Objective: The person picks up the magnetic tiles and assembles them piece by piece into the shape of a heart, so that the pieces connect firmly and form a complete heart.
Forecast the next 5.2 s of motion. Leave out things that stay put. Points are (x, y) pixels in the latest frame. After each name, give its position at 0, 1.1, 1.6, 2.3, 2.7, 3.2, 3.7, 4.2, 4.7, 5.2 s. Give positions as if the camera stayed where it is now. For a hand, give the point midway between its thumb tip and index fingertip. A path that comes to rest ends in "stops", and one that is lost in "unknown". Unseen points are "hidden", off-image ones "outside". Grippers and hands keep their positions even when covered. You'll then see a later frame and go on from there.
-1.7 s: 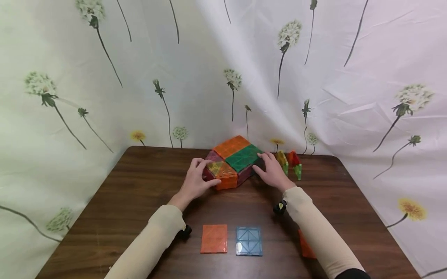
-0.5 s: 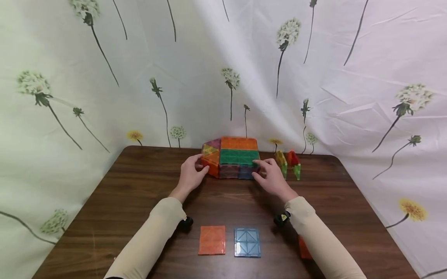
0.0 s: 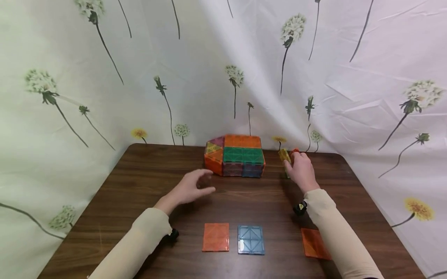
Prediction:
yellow-green trapezoid of triangle tiles: (284, 158) (284, 161) (285, 160) (261, 174) (252, 183) (245, 187) stops
orange-red-green trapezoid of triangle tiles: (295, 152) (295, 152) (295, 152) (295, 152) (295, 152) (295, 152) (295, 152) (294, 157) (295, 160) (292, 161)
orange square tile: (216, 237) (216, 233) (218, 211) (220, 195) (222, 191) stops
left hand: (205, 181) (209, 234) (213, 211) (214, 195) (215, 190) (219, 190) stops
right hand: (279, 160) (281, 164) (285, 162) (267, 175) (257, 182) (245, 186) (243, 185) (282, 160) (293, 161) (294, 163)

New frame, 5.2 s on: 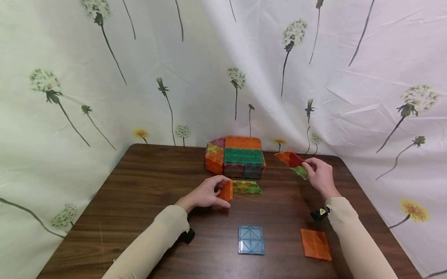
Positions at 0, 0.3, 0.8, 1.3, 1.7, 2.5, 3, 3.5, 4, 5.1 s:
orange-red-green trapezoid of triangle tiles: (293, 162) (280, 171) (256, 201) (245, 204) (244, 206) (241, 203) stops
blue square tile: (251, 240) (251, 240) (251, 240) (251, 240) (251, 240) (249, 239) (258, 220) (266, 193) (257, 193) (257, 193)
right hand: (294, 164) (284, 172) (256, 196) (243, 202) (246, 204) (240, 239) (247, 219) (256, 192) (248, 192) (273, 205)

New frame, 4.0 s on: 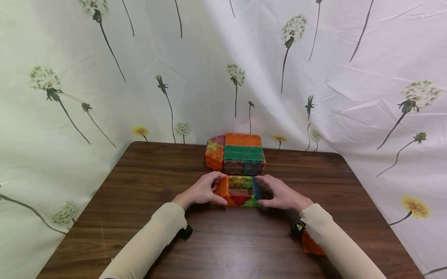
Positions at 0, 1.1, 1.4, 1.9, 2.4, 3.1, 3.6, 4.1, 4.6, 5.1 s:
orange square tile: (312, 243) (312, 243) (312, 243) (311, 237) (308, 233) (295, 209) (269, 190) (241, 184) (235, 184) (234, 183)
right hand: (247, 189) (273, 203) (285, 217) (298, 232) (295, 234) (282, 210) (259, 191) (233, 185) (226, 184) (233, 183)

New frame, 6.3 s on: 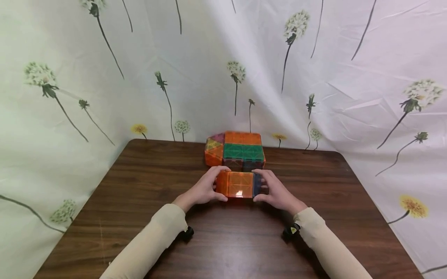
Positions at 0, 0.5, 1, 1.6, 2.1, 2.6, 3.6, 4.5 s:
large orange and green magnetic tile box: (235, 151) (235, 151) (235, 151) (235, 151) (235, 150) (240, 152) (244, 156) (252, 168)
yellow-green trapezoid of triangle tiles: hidden (241, 174) (242, 172) (243, 169) (244, 168) (233, 171) (230, 170) (221, 168)
blue square tile: (257, 184) (257, 183) (257, 179) hidden hidden (245, 186) (239, 187) (221, 189)
orange square tile: (240, 184) (240, 190) (242, 186) (244, 183) (243, 183) (225, 185) (220, 182) hidden
left hand: (221, 183) (223, 182) (226, 176) (228, 172) (231, 173) (214, 172) (219, 175) (209, 170)
right hand: (244, 184) (242, 181) (243, 175) (247, 164) (246, 157) (243, 167) (262, 155) (265, 164)

